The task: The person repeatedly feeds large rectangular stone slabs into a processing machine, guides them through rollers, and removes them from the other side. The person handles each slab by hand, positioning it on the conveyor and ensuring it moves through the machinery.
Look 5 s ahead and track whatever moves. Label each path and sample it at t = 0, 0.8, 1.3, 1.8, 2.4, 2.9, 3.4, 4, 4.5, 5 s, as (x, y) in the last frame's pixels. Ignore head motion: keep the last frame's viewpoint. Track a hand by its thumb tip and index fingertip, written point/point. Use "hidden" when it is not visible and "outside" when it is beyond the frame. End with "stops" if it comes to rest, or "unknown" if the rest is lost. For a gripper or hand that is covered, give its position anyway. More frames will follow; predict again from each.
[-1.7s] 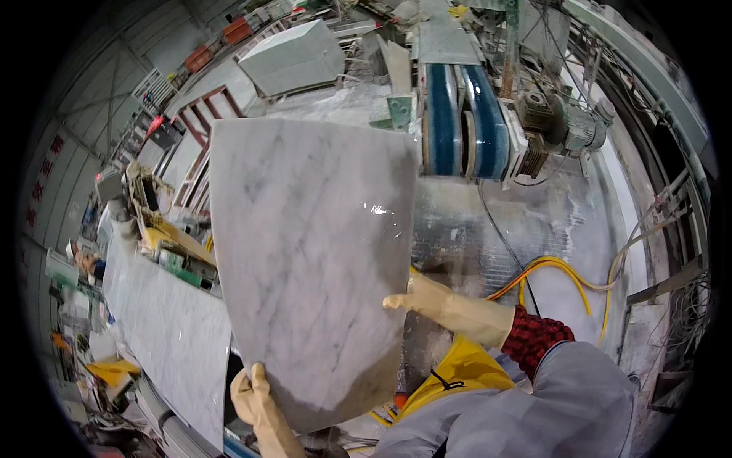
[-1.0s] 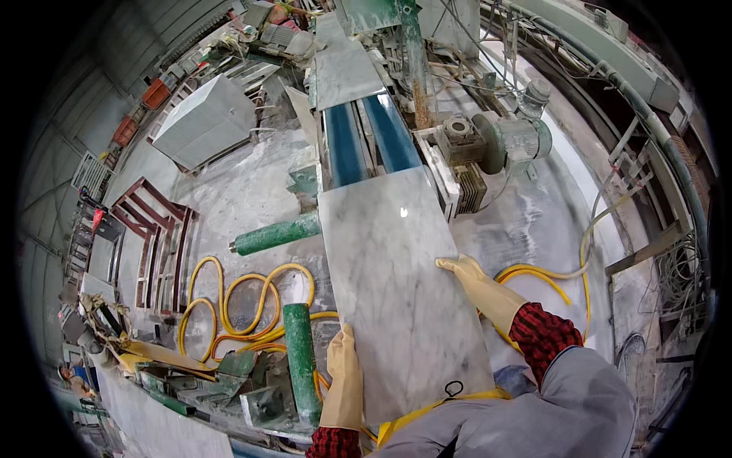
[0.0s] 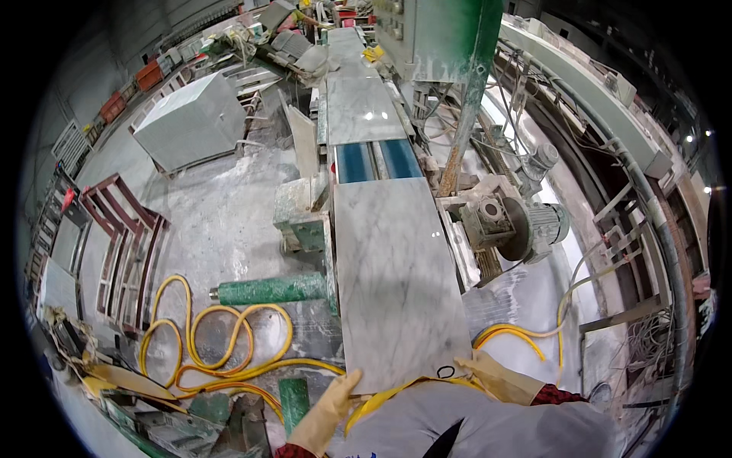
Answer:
white marble slab: (396, 277) (384, 218) (380, 209) (381, 202) (377, 190) (375, 182) (377, 184) (368, 162) stops
left hand: (358, 369)/(366, 371) (358, 318)/(368, 331) (357, 301)/(372, 319) (358, 293)/(374, 310) (341, 316)/(353, 325) (309, 360)/(324, 358) (346, 414)/(353, 410) outside outside outside
right hand: (455, 361)/(454, 361) (437, 304)/(426, 320) (435, 289)/(426, 305) (437, 281)/(428, 296) (392, 272)/(387, 275) (363, 282)/(354, 258) (371, 260)/(356, 248) (416, 243)/(411, 232) outside outside

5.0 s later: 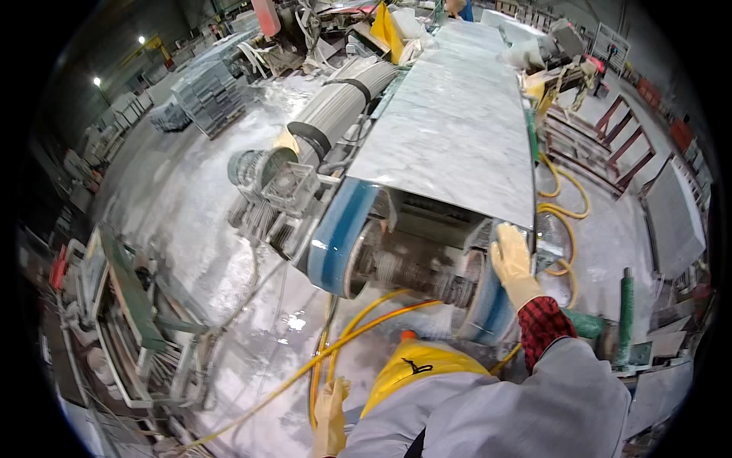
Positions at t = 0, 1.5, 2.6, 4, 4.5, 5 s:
white marble slab: (446, 177) (441, 190) (439, 191) stops
left hand: (339, 378)/(345, 381) (368, 207)/(367, 188) (367, 210)/(365, 190) (364, 213)/(362, 194) stops
right hand: (494, 245)/(500, 225) (506, 242)/(517, 226) (504, 245)/(515, 228) (503, 247)/(514, 231) stops

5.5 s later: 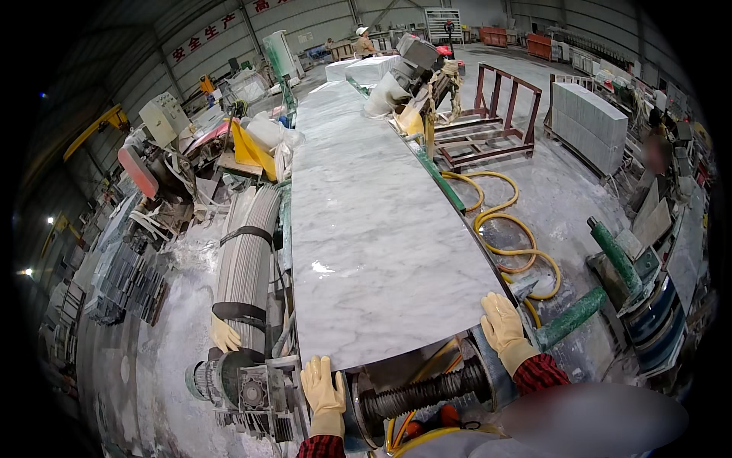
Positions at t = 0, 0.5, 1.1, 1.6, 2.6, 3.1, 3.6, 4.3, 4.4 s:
white marble slab: (391, 310) (392, 312) (393, 315) (393, 316) (395, 320) (399, 318) stops
left hand: (339, 375)/(325, 358) (339, 377)/(324, 361) (339, 379)/(324, 363) (340, 381)/(325, 365) (341, 384)/(326, 368) (346, 384)/(333, 369) (344, 387)/(332, 374) stops
right hand: (484, 319)/(485, 300) (486, 321)/(486, 302) (487, 322)/(487, 304) (488, 324)/(488, 306) (489, 328)/(490, 309) (497, 330)/(496, 311) stops

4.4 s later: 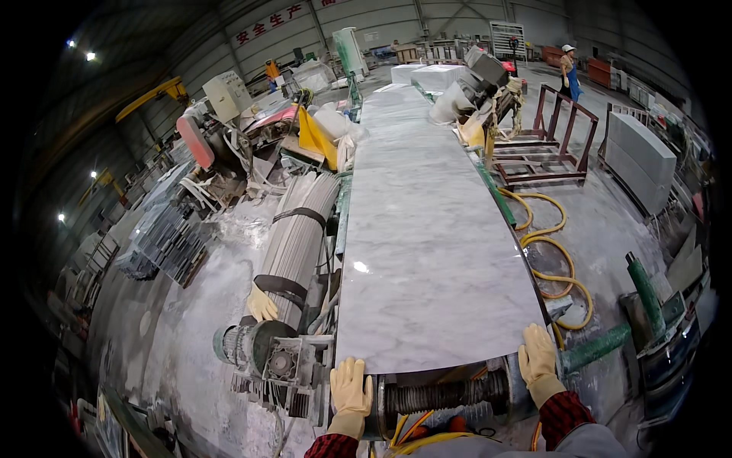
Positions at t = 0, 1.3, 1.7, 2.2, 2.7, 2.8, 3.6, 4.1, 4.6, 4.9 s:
white marble slab: (439, 321) (438, 326) (441, 332) (427, 340) (433, 323) (435, 324) (439, 328) stops
left hand: (370, 378)/(362, 362) (368, 385)/(359, 369) (364, 389)/(355, 373) (356, 384)/(348, 367) (364, 348)/(353, 333) (365, 346)/(354, 331) (363, 348)/(353, 335) stops

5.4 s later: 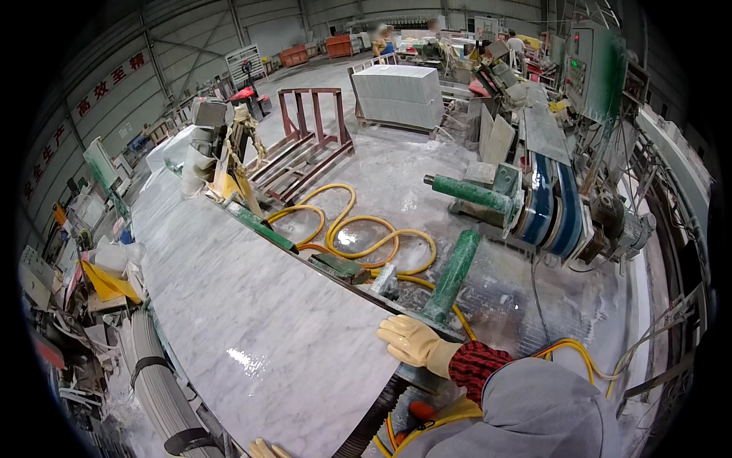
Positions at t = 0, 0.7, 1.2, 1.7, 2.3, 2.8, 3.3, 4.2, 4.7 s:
white marble slab: (309, 387) (311, 389) (315, 393) (315, 395) (318, 397) (321, 397) (322, 398) (326, 400) (328, 402)
left hand: (274, 447)/(259, 441) (277, 448)/(260, 442) (278, 452)/(262, 445) (280, 453)/(264, 447) (283, 454)/(266, 447) (284, 455)/(267, 448) (285, 457)/(268, 451) outside/(270, 452) outside/(272, 454)
right hand: (391, 347)/(382, 334) (394, 348)/(385, 335) (397, 347)/(389, 337) (399, 348)/(389, 336) (401, 348)/(393, 338) (403, 350)/(394, 338) (405, 351)/(395, 339) stops

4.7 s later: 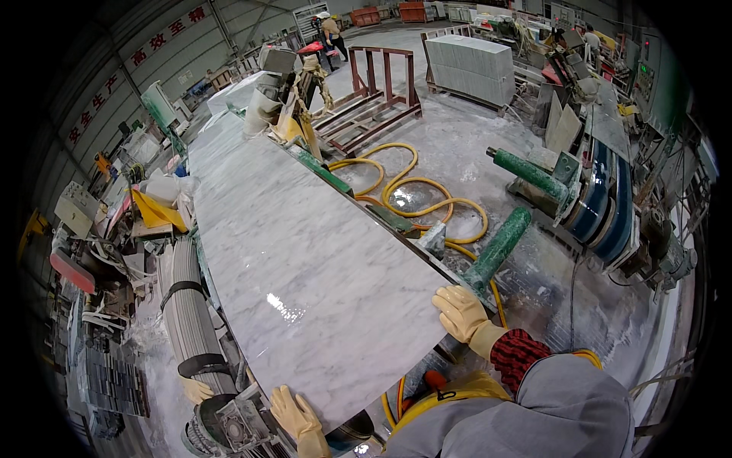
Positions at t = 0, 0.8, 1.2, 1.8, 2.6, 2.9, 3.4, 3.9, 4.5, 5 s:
white marble slab: (352, 346) (354, 348) (355, 350) (357, 352) (364, 358) (369, 358) (381, 351) (393, 356) (466, 274) (576, 247)
left hand: (298, 398)/(283, 389) (300, 400)/(285, 390) (301, 401)/(286, 392) (302, 403)/(288, 394) (305, 409)/(290, 400) (330, 414)/(315, 398) (336, 386)/(323, 367) (335, 359)/(319, 353) (363, 313)/(349, 326) (529, 255)/(520, 268)
right hand: (442, 314)/(436, 300) (445, 317)/(438, 302) (446, 318)/(440, 303) (448, 320)/(442, 305) (455, 341)/(450, 329) (435, 398)/(430, 384) (412, 398)/(412, 391) (429, 418)/(418, 406) (492, 338)/(483, 336) (602, 259)/(599, 254)

